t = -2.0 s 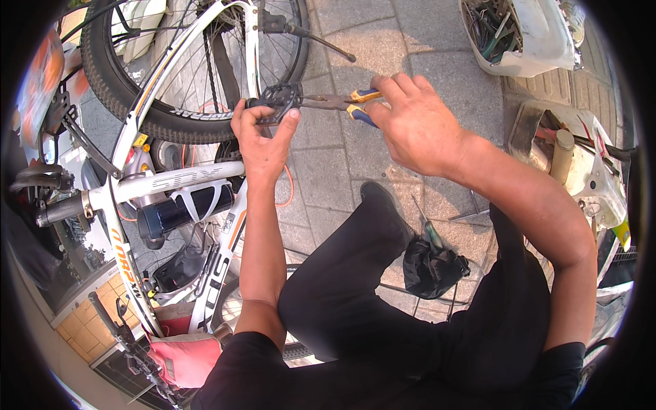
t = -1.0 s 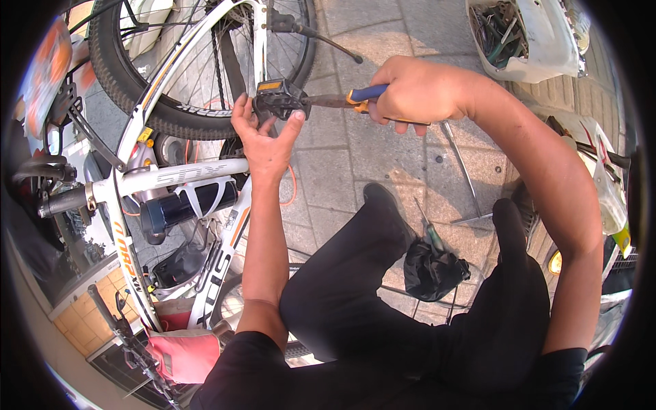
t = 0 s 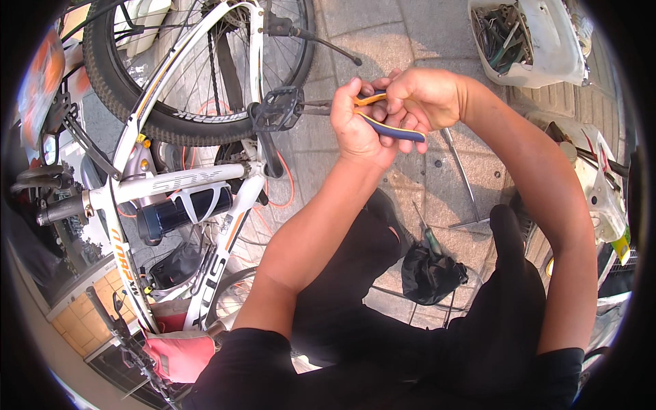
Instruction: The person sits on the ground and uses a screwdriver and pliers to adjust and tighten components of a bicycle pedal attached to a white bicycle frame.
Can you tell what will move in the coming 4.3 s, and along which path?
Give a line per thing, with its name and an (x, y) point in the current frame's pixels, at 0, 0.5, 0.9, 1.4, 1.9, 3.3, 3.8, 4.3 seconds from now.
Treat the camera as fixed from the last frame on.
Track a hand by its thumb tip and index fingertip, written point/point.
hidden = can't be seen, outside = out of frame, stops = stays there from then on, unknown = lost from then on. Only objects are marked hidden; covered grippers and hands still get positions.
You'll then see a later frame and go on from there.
left hand: (350, 79)/(371, 89) (343, 81)/(359, 94) (335, 85)/(361, 97) (331, 92)/(344, 87) (333, 85)/(348, 87) (292, 118)/(329, 103) (273, 109)/(290, 103) (272, 112)/(282, 103)
right hand: (389, 106)/(380, 123) (405, 126)/(405, 94) (408, 138)/(412, 121) (391, 133)/(390, 152) (399, 153)/(403, 104) (424, 123)/(413, 121) (412, 143)/(383, 121) (409, 140)/(381, 114)

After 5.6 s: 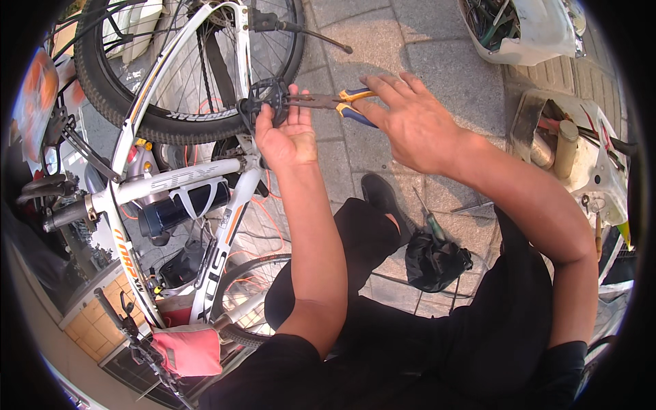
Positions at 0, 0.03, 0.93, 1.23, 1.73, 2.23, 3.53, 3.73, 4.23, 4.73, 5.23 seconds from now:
pliers with blue and orange handles: (343, 102) (343, 103) (340, 98) (339, 98) (337, 100) (336, 111) (332, 100) (333, 99) (334, 114) (337, 114) (335, 106)
left hand: (264, 108)/(272, 95) (264, 108)/(272, 95) (262, 110)/(271, 94) (261, 112)/(269, 96) (260, 114)/(270, 96) (278, 134)/(316, 98) (323, 113)/(335, 87) (322, 113)/(334, 86) (311, 123)/(332, 93) (305, 106)/(327, 85) (305, 93)/(328, 87)
right hand: (395, 125)/(361, 98) (396, 125)/(360, 97) (389, 112)/(357, 88) (388, 112)/(356, 88) (382, 120)/(356, 92) (377, 135)/(364, 115) (380, 116)/(370, 104) (380, 117)/(368, 104) (374, 131)/(363, 125) (365, 125)/(352, 131) (374, 125)/(363, 93)

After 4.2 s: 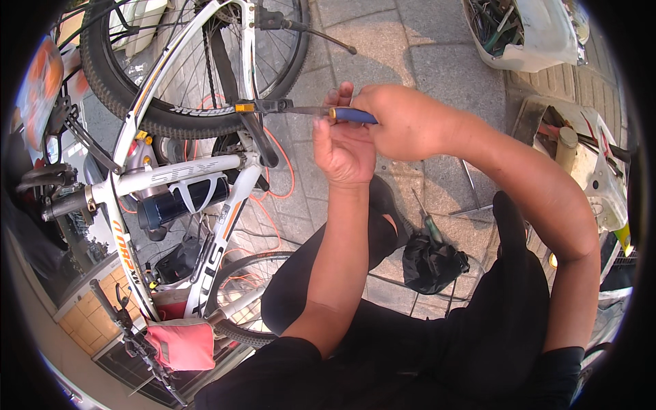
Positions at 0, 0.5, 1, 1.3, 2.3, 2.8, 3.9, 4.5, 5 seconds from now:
pliers with blue and orange handles: (336, 113) (339, 113) (337, 105) (336, 102) (341, 98) (348, 101) (349, 91) (348, 102) (344, 101)
black bicycle pedal: (264, 106) (264, 106) (264, 106) (264, 106) (269, 101) (273, 100) (279, 96) stops
left hand: (313, 121)/(335, 92) (308, 104)/(331, 84) (309, 91)/(332, 87) (310, 90)/(333, 86) (240, 134)/(287, 93) (240, 120)/(291, 87) (243, 93)/(289, 82) (246, 99)/(290, 91) (270, 97)/(288, 89)
right hand: (375, 131)/(364, 125) (366, 125)/(353, 130) (376, 125)/(366, 93) (375, 130)/(363, 110) (359, 109)/(355, 100) (358, 92)/(358, 108) (364, 98)/(362, 88) (351, 108)/(358, 114) (369, 113)/(370, 94)

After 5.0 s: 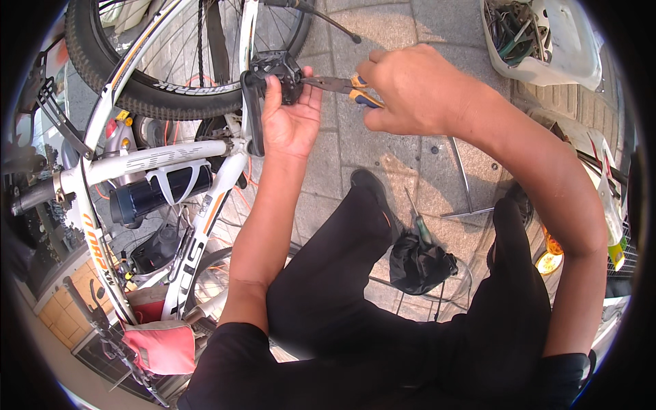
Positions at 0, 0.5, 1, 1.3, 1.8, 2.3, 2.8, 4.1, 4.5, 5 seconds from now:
pliers with blue and orange handles: (354, 88) (350, 86) (360, 88) (358, 86) (356, 83) (353, 79) (368, 80) (361, 83) (358, 80) (355, 81)
left hand: (267, 77)/(288, 71) (259, 76)/(283, 69) (340, 86)/(356, 72) (339, 78)/(352, 68) (340, 81)/(354, 73) (346, 87)/(358, 71) (351, 76)/(370, 70) (341, 83)/(362, 76) (336, 75)/(357, 73) (339, 82)/(356, 76)
right hand: (381, 105)/(382, 84) (371, 98)/(387, 92) (359, 81)/(368, 102) (373, 85)/(375, 72) (393, 115)/(381, 65) (381, 91)/(384, 99) (382, 75)/(396, 100) (388, 88)/(396, 102) (399, 98)/(377, 63) (379, 97)/(376, 75)

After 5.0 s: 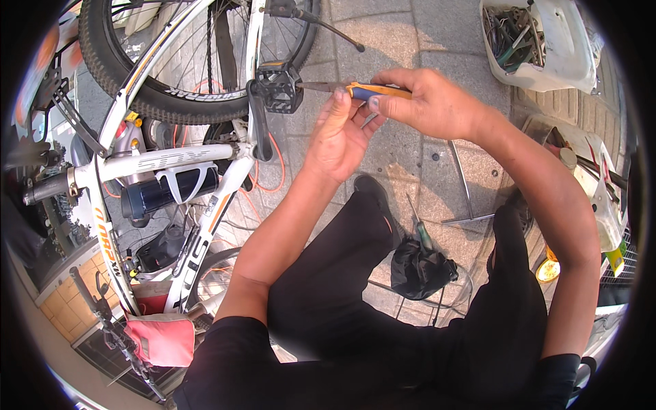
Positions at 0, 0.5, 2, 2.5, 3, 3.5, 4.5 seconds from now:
pliers with blue and orange handles: (354, 90) (357, 99) (360, 104) (372, 106) (368, 107) (364, 102) (467, 102)
left hand: (339, 91)/(356, 85) (340, 92)/(355, 85) (256, 86)/(299, 74) (261, 87)/(290, 73) (260, 88)/(288, 73) (258, 90)/(285, 73) (261, 83)/(280, 66)
right hand: (375, 106)/(374, 84) (374, 89)/(378, 121) (411, 140)/(396, 103) (417, 139)/(404, 108) (414, 141)/(404, 111) (409, 136)/(400, 105) (471, 129)/(483, 105)

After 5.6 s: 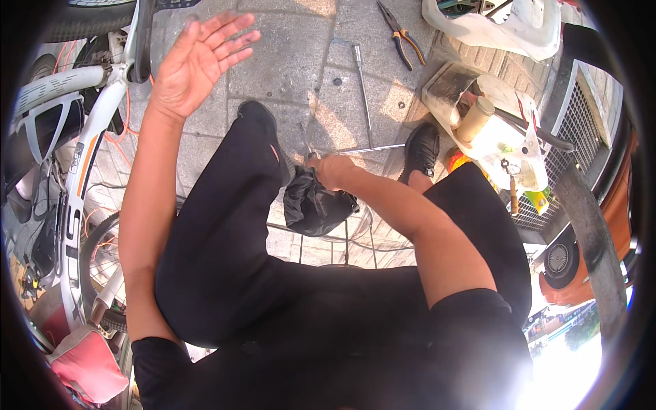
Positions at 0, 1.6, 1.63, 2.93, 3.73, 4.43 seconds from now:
green-handled screwdriver: (311, 152) (329, 255) (329, 255) (284, 389) (174, 327) (170, 333)
crumpled black cloth: (318, 203) hidden hidden (210, 225) (179, 306) (215, 280)
left hand: (186, 20)/(232, 15) (280, 185)/(281, 181) (280, 185)/(281, 181) (193, 197)/(187, 183) (154, 238)/(149, 215) (215, 243)/(199, 226)
right hand: (321, 176)/(314, 165) (335, 243)/(337, 224) (336, 244)/(338, 225) (253, 368)/(269, 345) (184, 324)/(173, 311) (177, 331)/(180, 316)

